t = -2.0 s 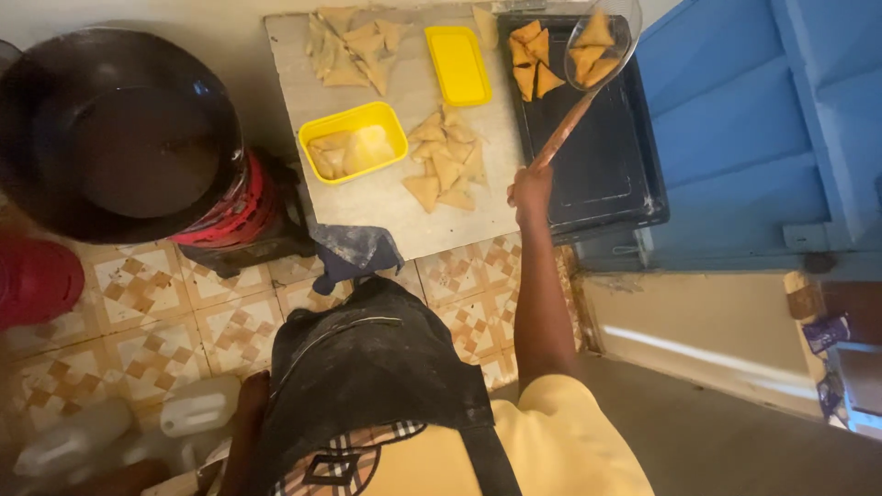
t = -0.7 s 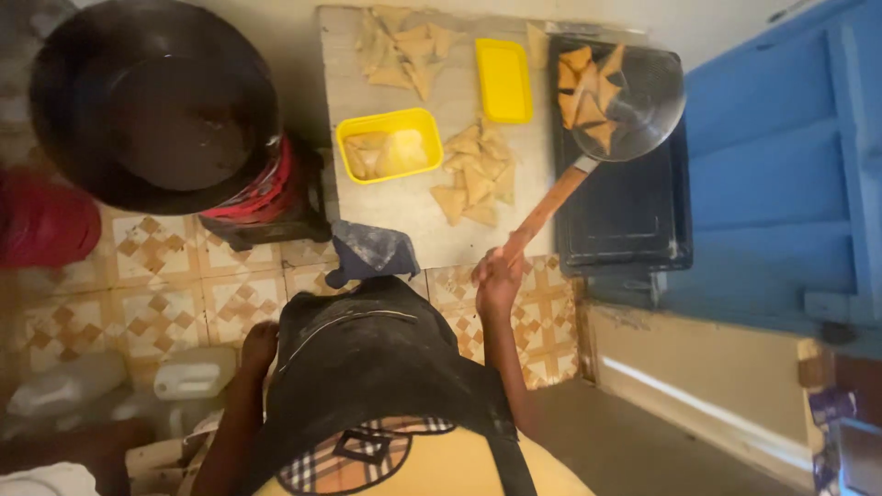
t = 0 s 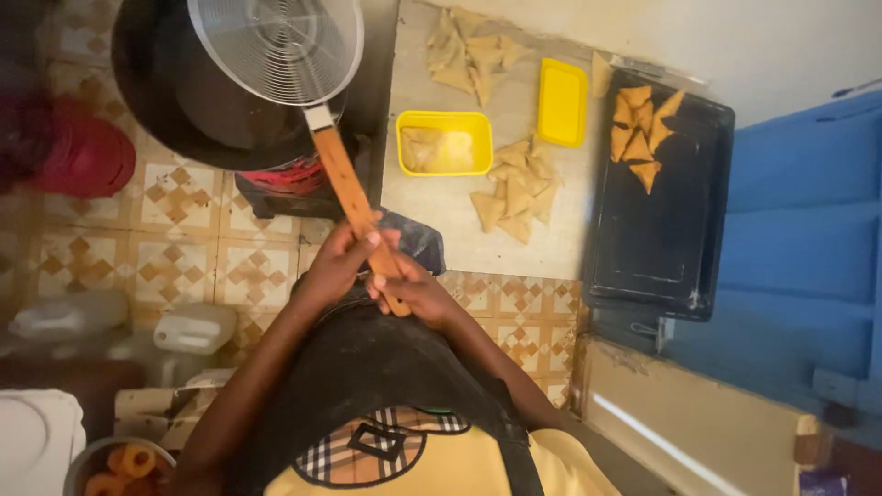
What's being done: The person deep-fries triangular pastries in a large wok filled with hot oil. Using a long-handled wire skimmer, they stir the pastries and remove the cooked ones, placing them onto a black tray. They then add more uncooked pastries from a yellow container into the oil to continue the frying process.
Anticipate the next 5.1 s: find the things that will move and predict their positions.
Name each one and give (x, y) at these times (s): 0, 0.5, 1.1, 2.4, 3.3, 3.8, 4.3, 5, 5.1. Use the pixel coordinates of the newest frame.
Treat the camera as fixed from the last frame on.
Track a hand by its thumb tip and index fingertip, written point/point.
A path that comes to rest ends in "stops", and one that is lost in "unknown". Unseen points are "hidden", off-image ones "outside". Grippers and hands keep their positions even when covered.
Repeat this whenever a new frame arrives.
wire skimmer with wooden handle: (320, 121) (215, 152) (208, 165) (215, 160) (103, 179) (63, 196) (51, 231) (15, 233) outside
left hand: (376, 238)/(381, 214) (274, 257)/(275, 237) (272, 273)/(274, 248) (278, 271)/(277, 245) (208, 291)/(206, 260) (164, 306)/(169, 282) (166, 324)/(169, 312) (24, 386)/(52, 340) (88, 384)/(97, 361)
right hand: (377, 281)/(366, 261) (443, 232)/(454, 209) (507, 210)/(526, 195) (514, 208)/(535, 192) (442, 177)/(449, 160) (426, 185)/(432, 172) (258, 264)/(255, 262) (149, 368)/(145, 341) (128, 372)/(119, 345)

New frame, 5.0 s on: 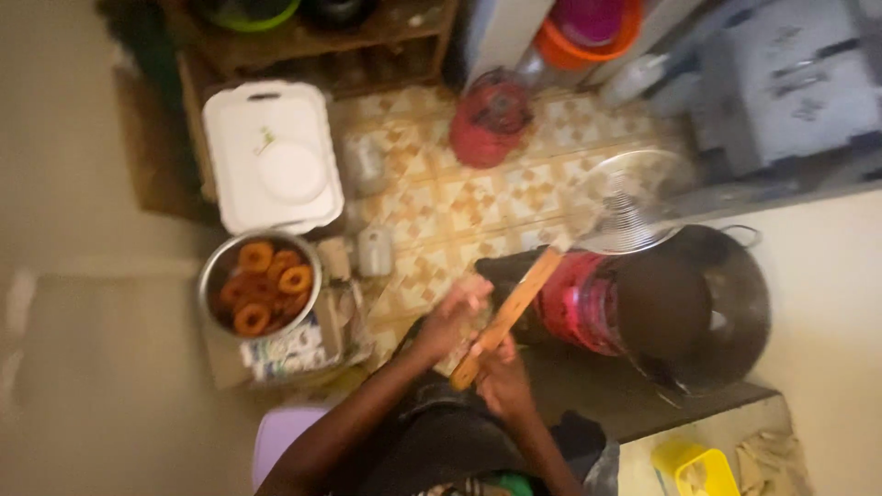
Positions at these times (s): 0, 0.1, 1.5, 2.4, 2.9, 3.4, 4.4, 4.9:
wire skimmer with wooden handle: (560, 245) (574, 248) (669, 322) (740, 388) (748, 406) (738, 407) (747, 418) (743, 411)
pale triangular pastry: hidden hidden hidden hidden hidden hidden (783, 480) (823, 495)
left hand: (474, 300)/(483, 282) (424, 288)/(432, 279) (476, 310)/(482, 304) (644, 442)/(646, 428) (654, 462)/(663, 444) (648, 472)/(654, 453) outside/(676, 485) outside/(674, 470)
right hand: (474, 351)/(485, 331) (481, 348)/(490, 326) (552, 385)/(564, 364) (616, 478)/(624, 459) outside outside (764, 483)/(781, 478) (805, 495)/(828, 494)

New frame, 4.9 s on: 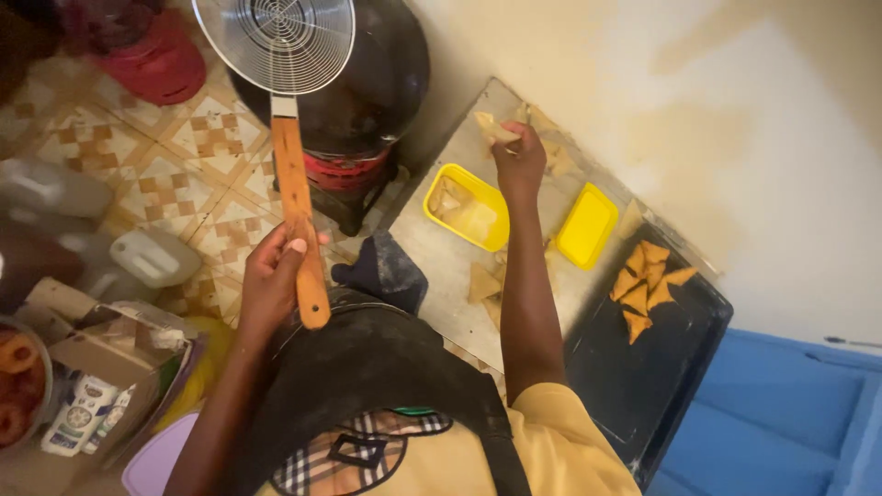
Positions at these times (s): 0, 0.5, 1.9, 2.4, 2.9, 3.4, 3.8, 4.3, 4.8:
wire skimmer with wooden handle: (284, 109) (215, 103) (177, 81) (224, 75) (245, 88) (201, 96) (216, 89) (228, 88) (228, 77)
pale triangular pastry: (495, 130) (320, 113) (304, 86) stops
pale triangular pastry: hidden hidden hidden hidden hidden (489, 136) (487, 140) (491, 128) (357, 99)
left hand: (301, 244)/(304, 215) (249, 246)/(251, 216) (200, 233)/(209, 200) (240, 223)/(250, 196) (267, 229)/(272, 202) (246, 235)/(249, 207) (252, 229)/(257, 202) (257, 226)/(263, 200) (256, 213)/(260, 185)
right hand: (496, 142)/(507, 126) (358, 123)/(351, 108) (385, 115)/(377, 104) (565, 160)/(569, 151) (516, 144)/(530, 122) (513, 149)/(511, 141) (513, 155)/(511, 142) (508, 150)/(517, 147) (403, 115)/(388, 103)

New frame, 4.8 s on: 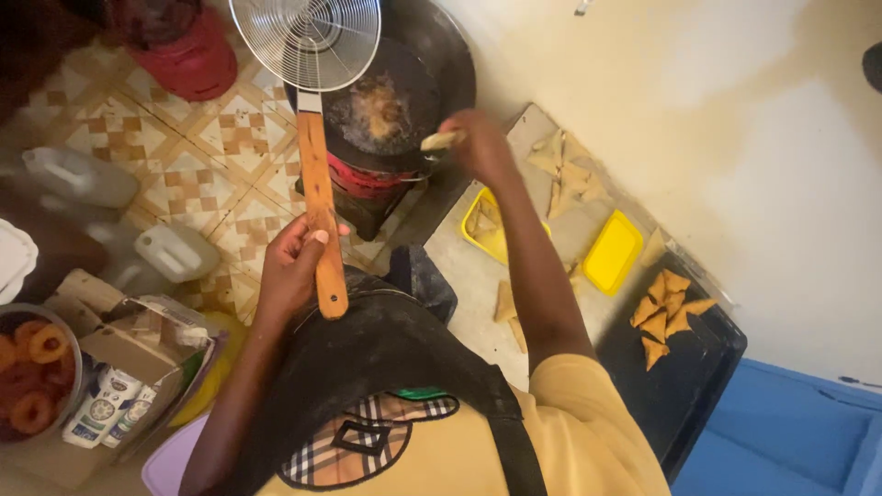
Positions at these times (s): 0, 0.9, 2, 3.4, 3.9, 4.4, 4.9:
wire skimmer with wooden handle: (310, 105) (314, 109) (292, 104) (305, 93) (311, 95) (276, 91) (266, 101)
pale triangular pastry: (441, 141) (364, 107) stops
pale triangular pastry: hidden hidden (574, 162) (390, 135) stops
pale triangular pastry: hidden hidden hidden hidden (545, 158) (505, 118) (436, 111)
left hand: (324, 234)/(326, 206) (322, 241)/(328, 217) (312, 236)/(314, 209) (314, 225)/(328, 212) (318, 227)/(322, 202) (297, 218)/(311, 202) (294, 235)/(305, 212)
right hand: (455, 141)/(443, 129) (582, 167)/(580, 158) (574, 171)/(577, 167) (585, 164)/(587, 150) (550, 165)/(549, 156) (509, 125)/(515, 114) (446, 109)/(456, 106)

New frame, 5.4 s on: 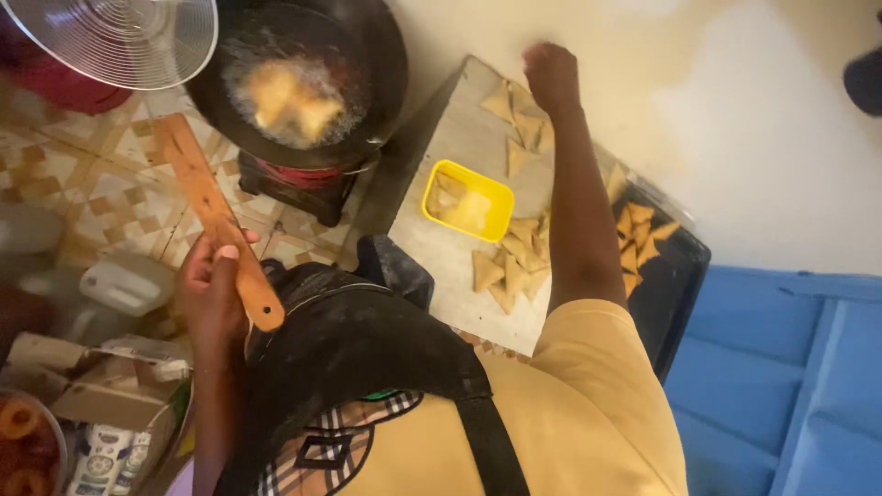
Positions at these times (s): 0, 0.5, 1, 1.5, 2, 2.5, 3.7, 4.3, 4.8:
wire skimmer with wooden handle: (167, 106) (180, 102) (139, 119) (129, 119) (123, 122) (153, 116) (170, 114) (143, 120) (128, 130)
pale triangular pastry: (518, 157) (518, 157) (502, 146) (373, 95) (354, 116) (295, 133) hidden hidden hidden
pale triangular pastry: (528, 130) (528, 130) (528, 130) (528, 130) (528, 130) hidden (525, 126) (360, 83) (362, 124)
left hand: (232, 253)/(248, 237) (240, 250)/(243, 230) (227, 261)/(221, 233) (223, 259)/(215, 229) (217, 272)/(211, 239) (227, 265)/(234, 240) (241, 259)/(236, 229) (224, 269)/(245, 253) (215, 275)/(231, 254)
right hand: (529, 70)/(524, 68) (523, 171)/(535, 167) (511, 154)/(515, 144) (401, 91)/(392, 79) (376, 101)/(373, 99) (499, 82)/(493, 76) (532, 117)/(536, 115) (383, 80)/(360, 62) (382, 112)/(367, 107)

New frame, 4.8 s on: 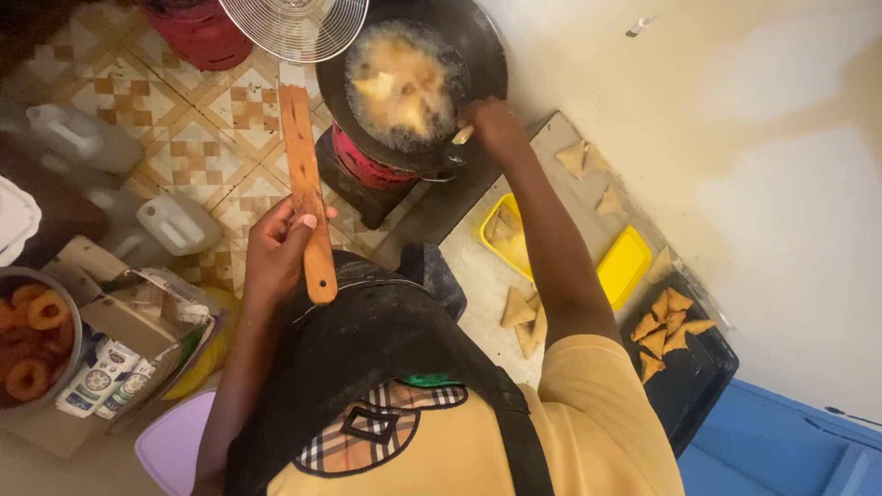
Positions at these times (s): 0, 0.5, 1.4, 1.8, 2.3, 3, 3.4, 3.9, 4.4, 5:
wire skimmer with wooden handle: (292, 77) (312, 74) (341, 90) (320, 91) (333, 93) (317, 92) (322, 91) (312, 88) stops
pale triangular pastry: (463, 134) (424, 113) hidden hidden hidden hidden hidden hidden hidden hidden
pale triangular pastry: (609, 201) (609, 201) (611, 205) (598, 187) (491, 99) (456, 106) hidden hidden hidden hidden
pale triangular pastry: (571, 158) (571, 158) (571, 158) (571, 158) (571, 158) (571, 158) (571, 158) (572, 156) (567, 163) (556, 132)
left hand: (310, 220)/(326, 207) (318, 215)/(323, 189) (347, 222)/(345, 199) (329, 226)/(331, 198) (337, 228)/(350, 211) (323, 229)/(333, 210) (324, 226)/(329, 201) (319, 225)/(322, 199) stops
right hand: (475, 132)/(464, 123) (535, 114)/(522, 114) (600, 208)/(620, 212) (591, 193)/(598, 196) (494, 104)/(498, 89) (563, 109)/(558, 103) (571, 153)/(581, 159) (562, 154)/(583, 162) (553, 157)/(575, 156) (564, 130)/(571, 128)

